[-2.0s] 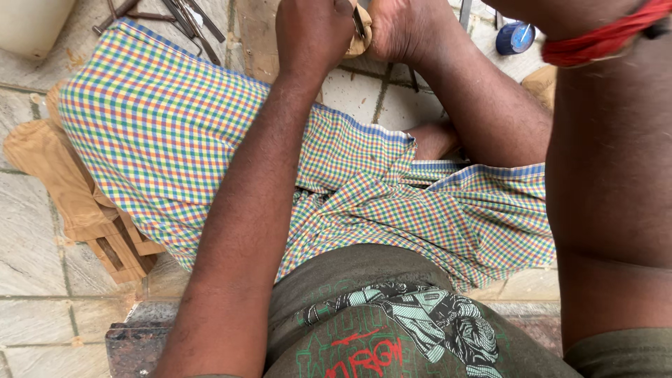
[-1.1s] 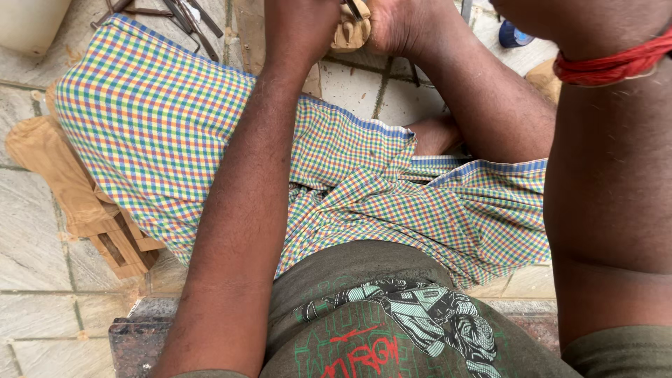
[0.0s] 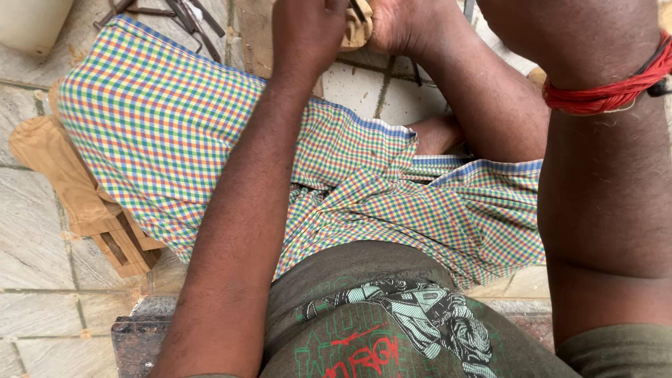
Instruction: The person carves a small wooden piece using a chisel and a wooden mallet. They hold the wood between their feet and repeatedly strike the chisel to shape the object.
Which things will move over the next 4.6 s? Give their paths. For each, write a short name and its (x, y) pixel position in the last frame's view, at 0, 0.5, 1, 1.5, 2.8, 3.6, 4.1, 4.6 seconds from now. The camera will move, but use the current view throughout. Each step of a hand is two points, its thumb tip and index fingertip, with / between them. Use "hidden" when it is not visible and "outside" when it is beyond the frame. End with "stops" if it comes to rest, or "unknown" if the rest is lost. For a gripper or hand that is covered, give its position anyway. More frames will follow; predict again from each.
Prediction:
dark wooden mallet bar: hidden hidden hidden (483, 20) (554, 64) (565, 15) outside outside
slender shiny steel chisel: (357, 11) (355, 20) (357, 24) (358, 30) outside outside stops
left hand: outside/(335, 5) outside/(333, 5) (348, 8)/(339, 4) (349, 15)/(344, 11) outside outside outside outside

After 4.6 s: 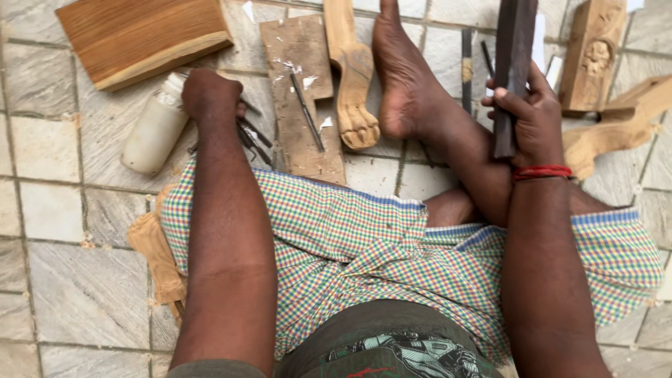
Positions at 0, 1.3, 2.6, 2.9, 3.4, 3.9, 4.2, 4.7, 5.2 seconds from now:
dark wooden mallet bar: (511, 65) (485, 176) (466, 171) (448, 162) (455, 153) (470, 151) (467, 156) (455, 160) (495, 165)
flat steel chisel: hidden (396, 161) (403, 155) (396, 148) (391, 158) (386, 167) (383, 173) (330, 75) hidden
left hand: (237, 88)/(227, 92) (400, 171)/(401, 165) (404, 166)/(410, 155) (402, 163)/(410, 152) (375, 124)/(381, 120) (357, 125)/(364, 126) (374, 165)/(382, 167) (341, 90)/(336, 86) (329, 154)/(272, 127)
right hand: (499, 94)/(518, 57) (429, 222)/(490, 188) (420, 213)/(472, 183) (421, 214)/(471, 183) (427, 204)/(473, 168) (435, 192)/(484, 158) (435, 193)/(477, 161) (432, 193)/(464, 159) (464, 191)/(497, 160)

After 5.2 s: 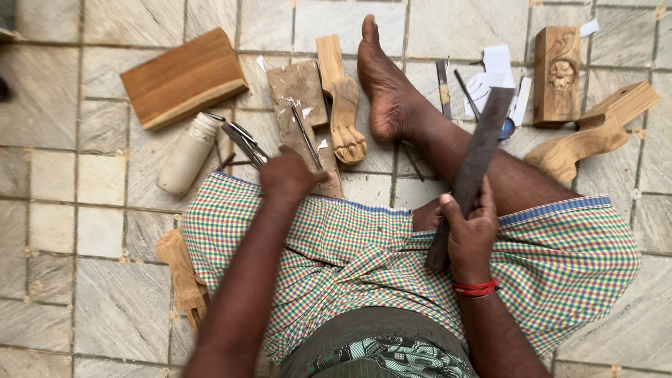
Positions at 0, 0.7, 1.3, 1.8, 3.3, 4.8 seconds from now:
dark wooden mallet bar: (472, 173) (488, 172) (498, 165) (553, 171) (436, 166) (429, 168)
wooden leg with carved paw: (341, 97) (341, 97) (349, 88) (381, 159) (349, 182) (349, 182)
worn notched wooden plank: (303, 126) (306, 101) (283, 84) stops
slender shiny steel chisel: (306, 134) (306, 97) (293, 73) stops
flat steel chisel: hidden hidden hidden (381, 163) (294, 123) (293, 164)
left hand: (330, 176)/(283, 158) (335, 143)/(278, 107) (343, 120)/(368, 105) (350, 162)/(351, 156) (319, 133)/(318, 129) (265, 167)/(259, 167)
right hand: (446, 198)/(476, 170) (461, 197)/(485, 167) (466, 193)/(503, 162) (502, 199)/(541, 170) (426, 201)/(429, 176) (419, 199)/(423, 173)

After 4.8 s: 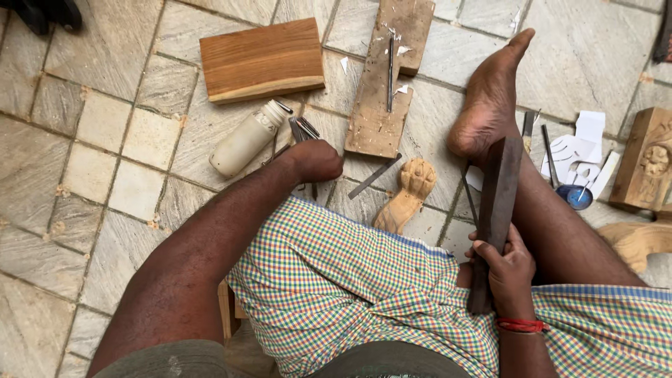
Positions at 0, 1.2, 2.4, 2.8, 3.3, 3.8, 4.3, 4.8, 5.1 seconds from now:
dark wooden mallet bar: (496, 215) (496, 209) (513, 102) (484, 104) (521, 110) (520, 144) (516, 141) (527, 156) (512, 170)
long dark flat chisel: hidden (415, 125) (422, 124) (422, 125) (419, 127) (432, 132) (437, 136) (421, 147) (400, 132)
left hand: (324, 168)/(318, 166) (418, 142)/(422, 128) (420, 140)/(423, 133) (420, 142)/(423, 133) (416, 146)/(421, 138) (427, 142)/(437, 133) (429, 148)/(433, 146) (417, 157)/(420, 155) (404, 148)/(404, 141)
right hand: (478, 243)/(486, 218) (479, 239)/(492, 210) (490, 123)/(501, 92) (490, 128)/(498, 94) (505, 134)/(514, 97) (506, 161)/(527, 120) (500, 167)/(526, 124) (513, 188)/(539, 142) (504, 206)/(525, 166)

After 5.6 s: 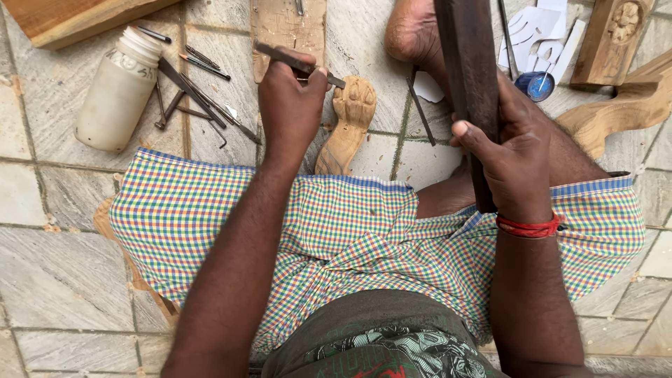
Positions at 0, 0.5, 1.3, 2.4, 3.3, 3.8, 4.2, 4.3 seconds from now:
dark wooden mallet bar: (471, 84) (330, 41) (319, 29) (347, 16) (411, 237) (403, 232) (393, 223) (392, 208)
long dark flat chisel: (299, 65) (308, 77) (303, 71) (293, 76) (353, 149) stops
left hand: (320, 73)/(310, 64) (321, 78)/(311, 70) (320, 74)/(310, 69) (314, 72)/(310, 67) (356, 147)/(362, 143) (356, 148)/(352, 150) stops
right hand: (453, 127)/(482, 67) (342, 39)/outside (350, 40)/outside (391, 52)/(390, 13) (438, 220)/(431, 197) (423, 206)/(414, 182) (413, 217)/(400, 179) (411, 222)/(405, 171)

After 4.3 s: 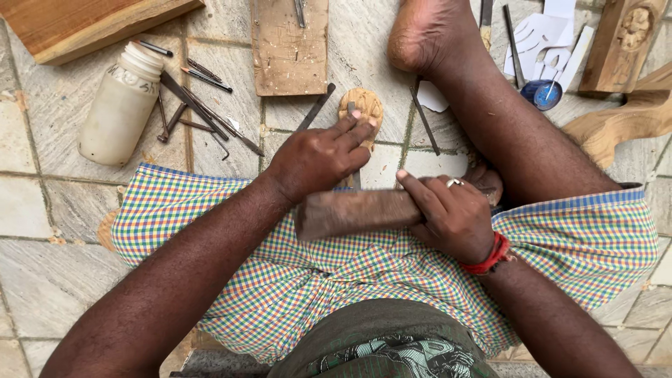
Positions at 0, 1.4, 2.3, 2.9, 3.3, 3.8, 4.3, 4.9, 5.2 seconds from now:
dark wooden mallet bar: (391, 209) (380, 216) (413, 112) (605, 115) (595, 104) (596, 108) (592, 111) stops
long dark flat chisel: (354, 149) (352, 148) (272, 93) (292, 9) (292, 33) stops
small thin dark chisel: (425, 124) (425, 124) (425, 124) (425, 124) (425, 124) (415, 126) (411, 132) (423, 106) (410, 116)
left hand: (355, 146)/(353, 147) (351, 149)/(352, 151) (298, 87)/(298, 73) (295, 33)/(286, 14) (366, 87)/(377, 80) (414, 135)/(418, 126) (410, 137)/(413, 129) (413, 131)/(411, 124) (411, 142)/(409, 126)
right hand: (410, 222)/(403, 173) (395, 227)/(396, 174) (404, 147)/(430, 106) (589, 115)/(581, 114) (583, 107)/(571, 108) (580, 109)/(572, 108) (580, 110)/(570, 107) (577, 115)/(567, 111) (578, 113)/(567, 113)

